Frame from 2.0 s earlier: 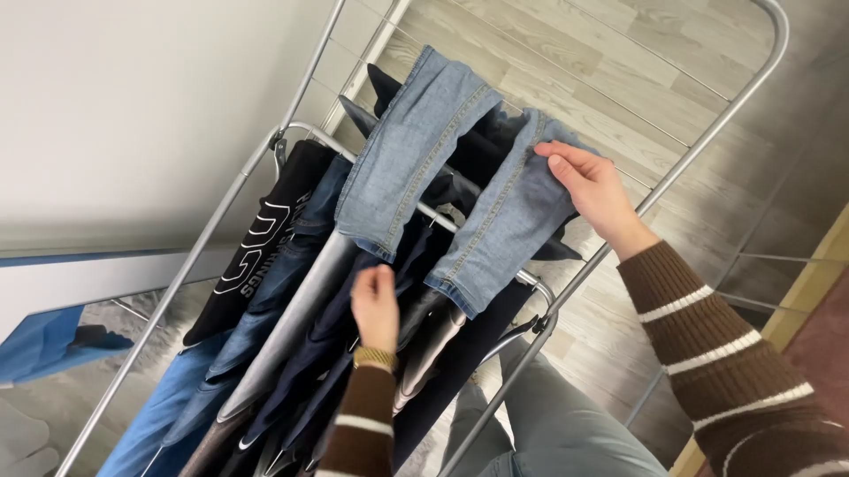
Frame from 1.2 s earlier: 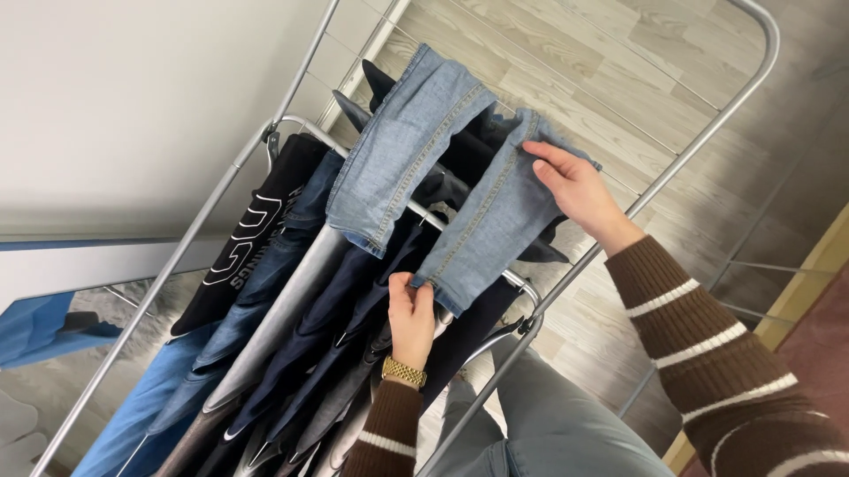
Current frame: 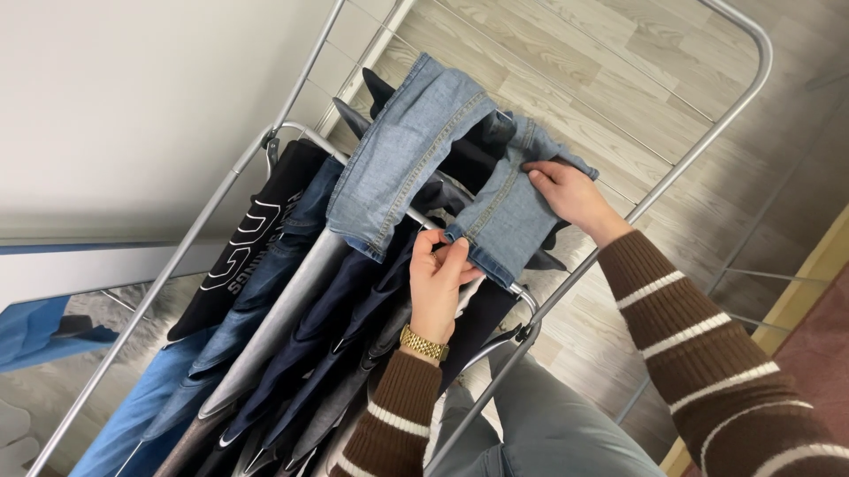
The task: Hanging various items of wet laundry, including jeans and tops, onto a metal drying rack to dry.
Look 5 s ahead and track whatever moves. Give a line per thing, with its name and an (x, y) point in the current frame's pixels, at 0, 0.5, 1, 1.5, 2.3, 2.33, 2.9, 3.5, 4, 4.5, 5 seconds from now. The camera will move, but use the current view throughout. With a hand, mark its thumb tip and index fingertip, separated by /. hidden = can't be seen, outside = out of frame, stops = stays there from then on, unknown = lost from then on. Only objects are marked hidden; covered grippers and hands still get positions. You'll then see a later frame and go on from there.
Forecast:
light blue jeans with yellow stitching: (478, 139) (475, 135) (475, 130) (474, 128) (473, 124) (472, 124) (477, 111) (470, 123) (444, 114) (432, 132) (433, 129)
left hand: (461, 241)/(452, 241) (470, 222)/(464, 195) (484, 214)/(495, 187) (493, 219)/(488, 188) (490, 277)/(489, 254) (490, 277)/(489, 253) (488, 281)/(491, 255) (491, 280)/(493, 255) (461, 261)/(472, 253) (397, 263)/(399, 256) (399, 233)/(393, 216)
right hand: (532, 171)/(522, 164) (530, 172)/(521, 166) (529, 169)/(523, 159) (527, 167)/(523, 158) (525, 160)/(528, 155) (525, 160)/(529, 155) (543, 162)/(560, 140) (517, 173)/(516, 176) (474, 110)/(457, 97) (440, 102)/(427, 82) (447, 107)/(433, 81)

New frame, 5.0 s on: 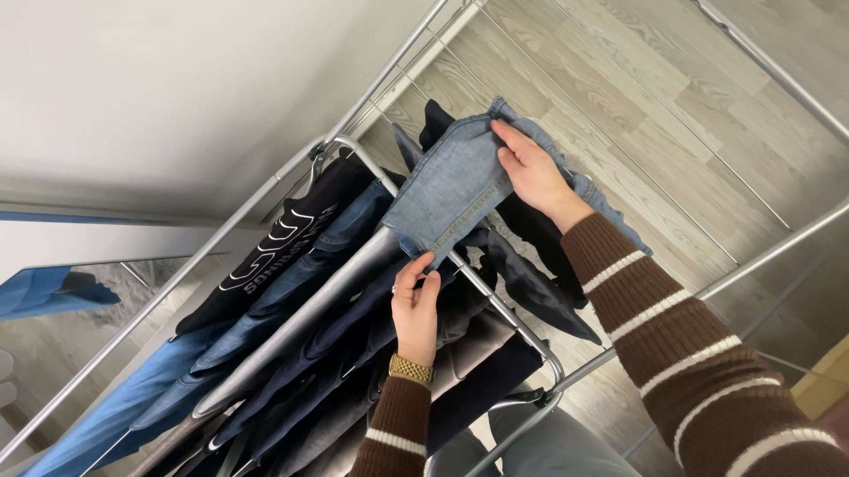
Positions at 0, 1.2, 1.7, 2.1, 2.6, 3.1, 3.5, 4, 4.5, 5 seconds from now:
light blue jeans with yellow stitching: (488, 175) (496, 171) (496, 168) (505, 163) (546, 137) (529, 144) (542, 164) stops
left hand: (435, 275)/(431, 255) (465, 295)/(466, 278) (479, 340)/(488, 330) (503, 369)/(503, 350) (498, 385)/(499, 367) (501, 384)/(501, 365) (499, 387)/(499, 369) (502, 395)/(503, 375) (500, 412)/(502, 391) (464, 468)/(464, 448)
right hand: (505, 152)/(495, 123) (499, 148)/(503, 127) (499, 149)/(495, 134) (502, 139)/(504, 124) (520, 137)/(532, 125) (495, 152)/(490, 158) (532, 209)/(525, 181) (579, 215)/(568, 184) (563, 203)/(551, 171) (599, 268)/(606, 240)

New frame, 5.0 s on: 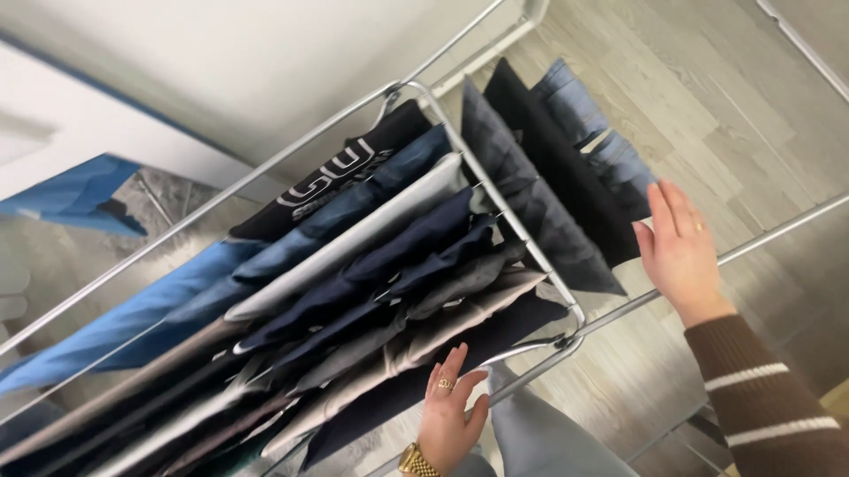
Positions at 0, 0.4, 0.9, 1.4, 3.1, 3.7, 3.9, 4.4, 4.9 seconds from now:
left hand: (483, 395)/(485, 378) outside/(413, 472) outside outside outside outside outside outside outside
right hand: (640, 219)/(652, 189) (547, 314)/(550, 288) (398, 475)/(381, 456) outside unknown

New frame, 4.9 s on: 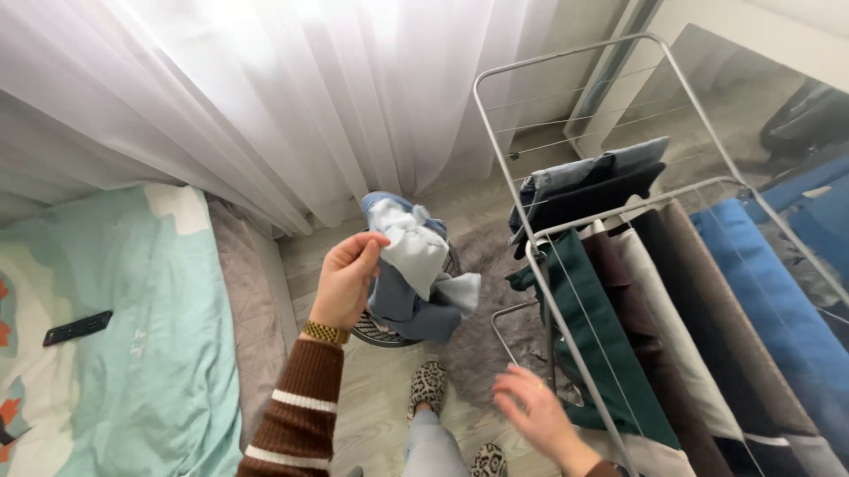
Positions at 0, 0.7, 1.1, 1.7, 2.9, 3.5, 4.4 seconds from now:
inside-out blue jeans with white pockets: (414, 272) outside outside outside outside outside outside
left hand: (376, 243)/(387, 242) (539, 414)/(561, 397) (517, 471)/(529, 435) outside outside outside/(534, 476) (531, 421)/(532, 413)
right hand: (498, 397)/(494, 388) (633, 389)/(624, 380) (709, 469)/(687, 448) outside outside outside outside

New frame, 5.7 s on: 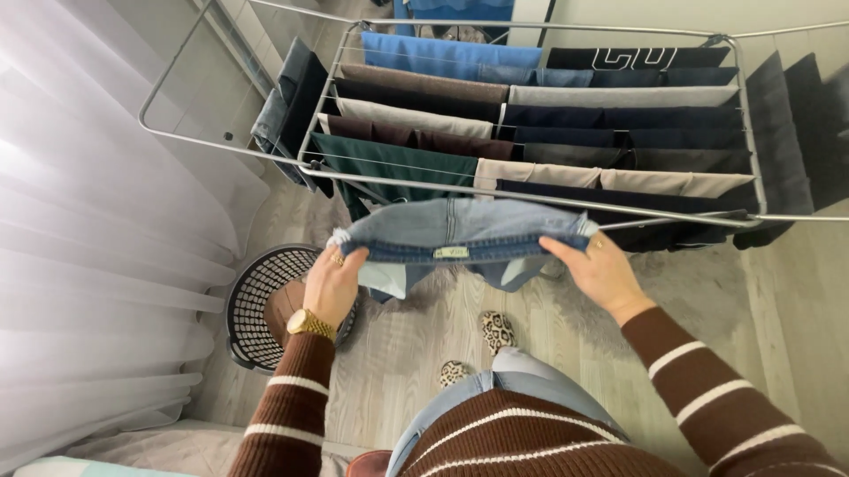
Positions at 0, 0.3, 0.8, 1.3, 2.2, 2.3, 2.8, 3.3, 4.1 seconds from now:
inside-out blue jeans with white pockets: (454, 245) (458, 275) (427, 235) (430, 178) (433, 188) stops
left hand: (356, 258)/(366, 255) (368, 291)/(377, 290) (333, 242)/(343, 240) (347, 174)/(356, 173) (366, 204)/(380, 175) (366, 206)/(380, 184) (371, 183)/(384, 169) (376, 186)/(382, 179) (388, 201)/(392, 175)
right hand: (562, 247)/(536, 237) (557, 287)/(534, 278) (529, 250)/(509, 240) (514, 189)/(501, 178) (500, 208)/(496, 193) (498, 208)/(496, 197) (494, 204)/(499, 211) (490, 198)/(498, 205) (480, 201)/(485, 180)

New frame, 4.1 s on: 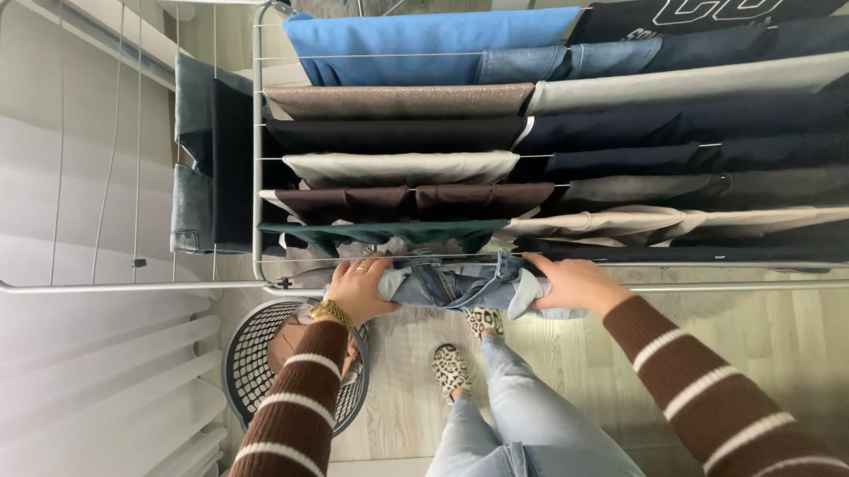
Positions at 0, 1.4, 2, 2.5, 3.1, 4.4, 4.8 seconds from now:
inside-out blue jeans with white pockets: (458, 284) (450, 284) (454, 284) (453, 315) (461, 382) (463, 304) (467, 338)
left hand: (396, 309)/(390, 261) (358, 336)/(322, 307) (375, 324)/(358, 305) (382, 380)/(368, 359) (308, 474)/(349, 420) (389, 380)/(376, 344) (396, 428)/(407, 405)
right hand: (528, 312)/(522, 261) (477, 319)/(481, 309) (541, 315)/(570, 290) (541, 367)/(544, 346) (624, 417)/(599, 395) (566, 352)/(566, 335) (571, 394)/(553, 378)

